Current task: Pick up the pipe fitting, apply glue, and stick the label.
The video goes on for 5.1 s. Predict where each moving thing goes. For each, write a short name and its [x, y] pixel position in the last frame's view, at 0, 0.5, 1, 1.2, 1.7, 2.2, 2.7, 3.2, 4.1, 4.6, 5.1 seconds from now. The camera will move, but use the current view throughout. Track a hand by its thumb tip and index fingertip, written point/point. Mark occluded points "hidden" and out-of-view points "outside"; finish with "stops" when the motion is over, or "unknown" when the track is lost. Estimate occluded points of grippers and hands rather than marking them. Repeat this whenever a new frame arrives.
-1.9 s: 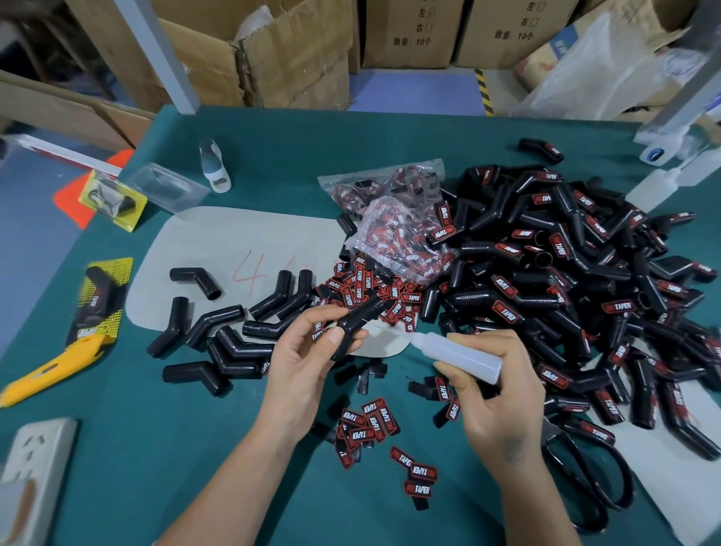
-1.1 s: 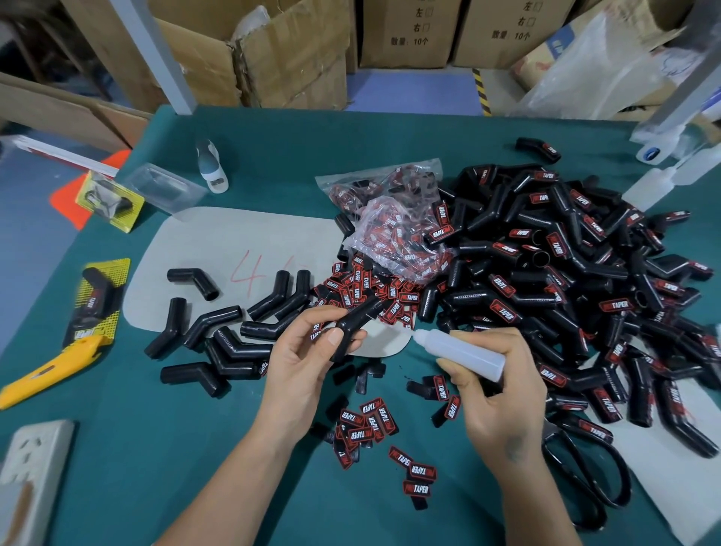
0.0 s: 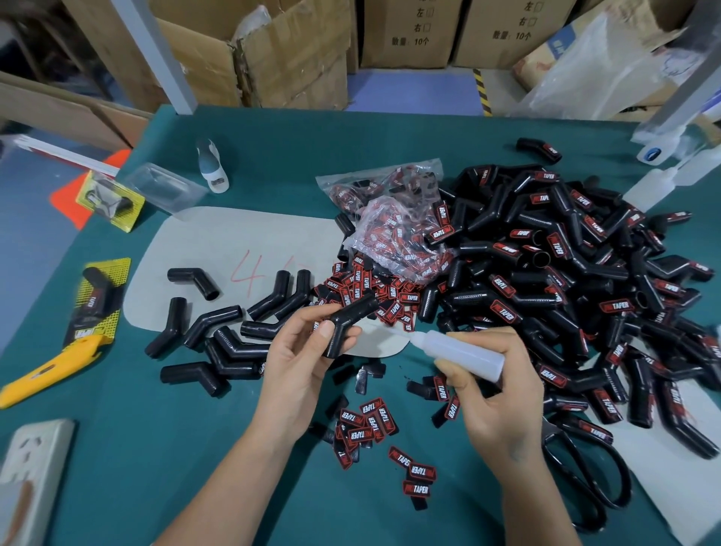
black elbow pipe fitting: [346, 319] [335, 310] [328, 310] [328, 310] [339, 318] [345, 328] [340, 322] [341, 320] [342, 320] [343, 321] [348, 326]
white glue squeeze bottle: [462, 356] [440, 333] [430, 335] stops
red and black TAPER label: hidden hidden hidden hidden [384, 419] [384, 419] [381, 416] [373, 409] [365, 420] [354, 424] [365, 398]
left hand: [328, 323]/[336, 310] [332, 324]/[329, 294] [326, 314]/[321, 299] [329, 319]/[324, 296] [342, 324]/[336, 302] [345, 330]/[340, 306] [339, 327]/[336, 302] [338, 324]/[338, 301] [339, 320]/[338, 301] [339, 325]/[342, 301] [341, 331]/[349, 298]
right hand: [447, 359]/[460, 342] [424, 336]/[437, 308] [419, 341]/[444, 296] [432, 352]/[435, 336] [381, 410]/[382, 406] [382, 408]/[382, 408] [388, 404]/[376, 405] [378, 408]/[378, 405] [380, 412]/[356, 411] [376, 413]/[348, 419] [366, 396]/[371, 393]

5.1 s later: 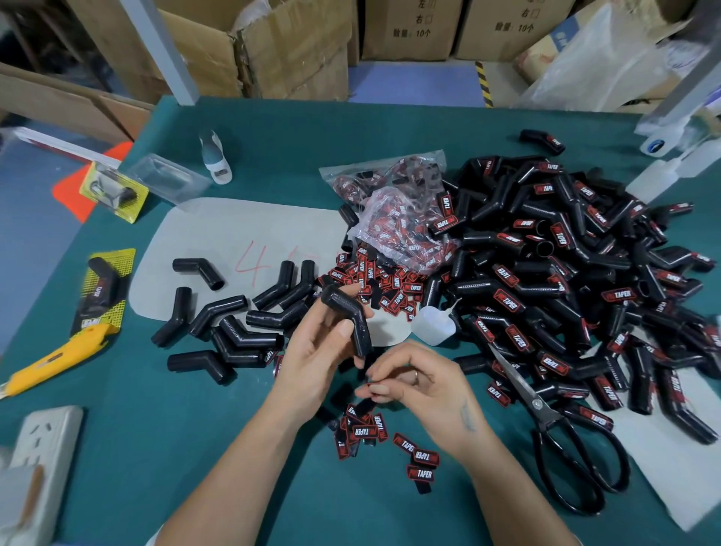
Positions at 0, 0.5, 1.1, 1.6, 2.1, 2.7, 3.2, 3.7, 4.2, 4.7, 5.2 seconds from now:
black elbow pipe fitting: [354, 314] [366, 327] [369, 329] [356, 327] [358, 350] [375, 354] stops
red and black TAPER label: [371, 384] [389, 363] [393, 359] [387, 354] [411, 389] [407, 378] [399, 376] [387, 381] [387, 388] stops
black-handled scissors: [554, 427] [554, 427] [554, 427] [554, 427] [554, 427] [549, 415] [558, 425] [457, 470] [451, 472] stops
left hand: [347, 319]/[354, 287] [367, 333]/[375, 304] [369, 340]/[378, 314] [358, 331]/[365, 314] [350, 352]/[357, 332] [411, 384]/[405, 387] [397, 376]/[393, 382] [394, 374]/[383, 384] [389, 381]/[387, 383] [398, 379]/[388, 383] [399, 379]/[391, 384]
right hand: [372, 382]/[377, 379] [389, 362]/[394, 353] [395, 360]/[396, 347] [396, 354]/[403, 336] [418, 389]/[427, 370] [536, 437]/[528, 403] [553, 477]/[568, 410] [435, 496]/[442, 456] [435, 502]/[439, 459] [434, 500]/[439, 460] [427, 501]/[438, 465]

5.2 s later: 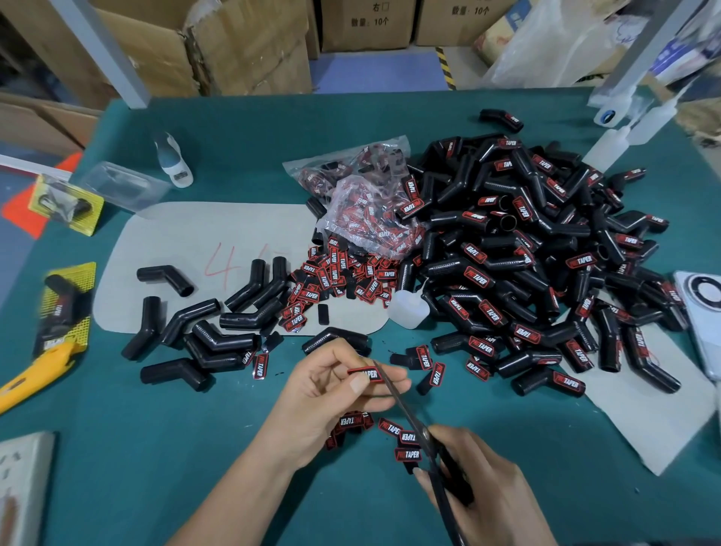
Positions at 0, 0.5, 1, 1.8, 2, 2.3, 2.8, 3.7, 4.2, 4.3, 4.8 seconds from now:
black elbow pipe fitting: [336, 337] [336, 337] [336, 337] [336, 337] [336, 337] [336, 337] [336, 337] [319, 328] [286, 285] [283, 287] [308, 309]
red and black TAPER label: [365, 374] [370, 382] [370, 383] [367, 380] [367, 376] [334, 330] [348, 337] [358, 333] [338, 326] [343, 323] [344, 334]
black-handled scissors: [429, 448] [432, 442] [421, 437] [420, 433] [433, 429] [501, 440] [506, 421] [502, 414] stops
left hand: [372, 363]/[366, 369] [378, 368]/[370, 371] [375, 370]/[373, 370] [376, 370]/[371, 370] [370, 366]/[365, 369] [328, 334]/[334, 334] [338, 340]/[345, 331] [321, 337]/[319, 317] [298, 287]/[304, 271] [298, 289]/[302, 273] [317, 314]/[310, 274]
right hand: [413, 479]/[420, 442] [416, 477]/[418, 427] [404, 460]/[409, 418] [403, 455]/[410, 417] [414, 458]/[416, 409] [503, 507]/[499, 423] [496, 420]/[484, 397] [365, 339]/[369, 336] [339, 332]/[347, 331] [346, 327]/[353, 329] [347, 337]/[352, 340]

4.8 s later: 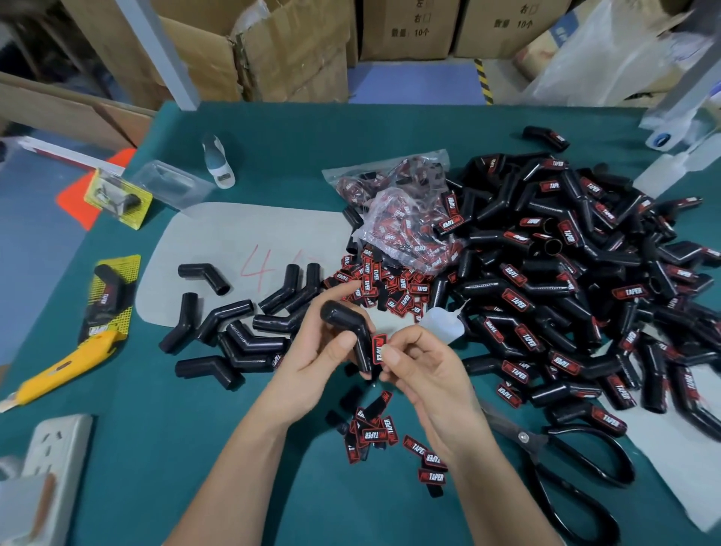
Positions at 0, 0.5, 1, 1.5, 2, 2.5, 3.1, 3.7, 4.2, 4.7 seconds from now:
black elbow pipe fitting: [356, 326] [358, 330] [361, 331] [361, 332] [362, 330] [361, 330] [362, 330] [348, 315] [371, 327] [371, 329]
red and black TAPER label: [380, 349] [372, 354] [373, 353] [374, 353] [373, 352] [374, 352] [374, 350] [366, 325] [386, 336] [386, 338]
left hand: [351, 325]/[345, 284] [357, 330]/[352, 284] [358, 331]/[357, 285] [360, 332]/[358, 286] [360, 331]/[358, 285] [359, 332]/[359, 285] [365, 338]/[362, 283] [354, 326]/[343, 286] [369, 331]/[364, 305] [373, 337]/[368, 312]
right hand: [383, 353]/[387, 356] [377, 359]/[380, 364] [374, 353]/[377, 360] [376, 354]/[380, 361] [376, 351]/[379, 360] [377, 353]/[381, 360] [374, 354]/[380, 360] [381, 343]/[375, 334] stops

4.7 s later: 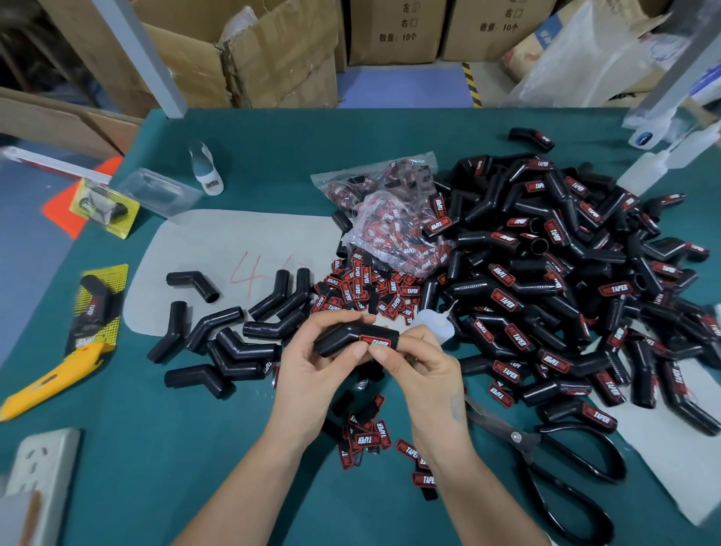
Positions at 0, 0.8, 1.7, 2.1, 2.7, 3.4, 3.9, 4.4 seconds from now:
left hand: [362, 341]/[356, 315] [359, 346]/[369, 347] [364, 344]/[370, 334] [357, 339]/[362, 329] [362, 344]/[362, 333] [357, 343]/[359, 332] stops
right hand: [372, 348]/[369, 340] [375, 343]/[367, 346] [386, 332]/[368, 341] [382, 341]/[393, 331] [377, 342]/[376, 331] stops

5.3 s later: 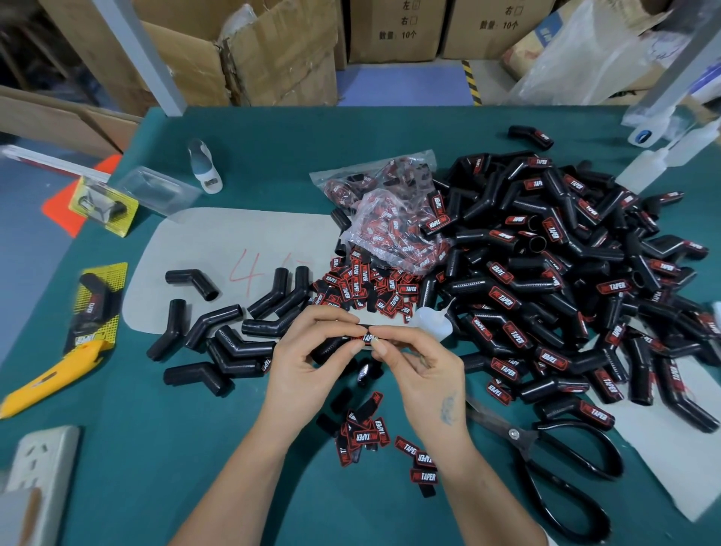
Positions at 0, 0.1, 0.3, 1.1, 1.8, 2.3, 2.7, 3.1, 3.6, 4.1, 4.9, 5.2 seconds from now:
black elbow pipe fitting: [342, 339] [344, 338] [343, 339] [342, 339] [341, 340] [343, 342] [343, 341] [342, 343] [345, 344] [353, 341] stops
red and black TAPER label: [366, 338] [367, 337] [366, 338] [365, 339] [366, 340] [367, 341] [368, 340] [366, 344] [365, 348] [363, 353] [373, 348] [376, 344]
left hand: [359, 339]/[363, 330] [359, 340]/[363, 330] [359, 341]/[362, 330] [359, 340]/[362, 331] [359, 341]/[363, 334] [359, 342]/[367, 334] [363, 341]/[366, 333] [356, 344]/[362, 335] [357, 341]/[366, 321] [365, 352]/[373, 312] [357, 344]/[378, 325] [360, 343]/[369, 335]
right hand: [377, 339]/[376, 324] [378, 339]/[377, 324] [377, 340]/[376, 325] [375, 342]/[374, 331] [375, 342]/[374, 331] [374, 341]/[378, 330] [375, 341]/[379, 323] [381, 338]/[377, 320] [379, 339]/[373, 309] [371, 346]/[382, 306] [383, 336]/[393, 298] [389, 333]/[393, 297]

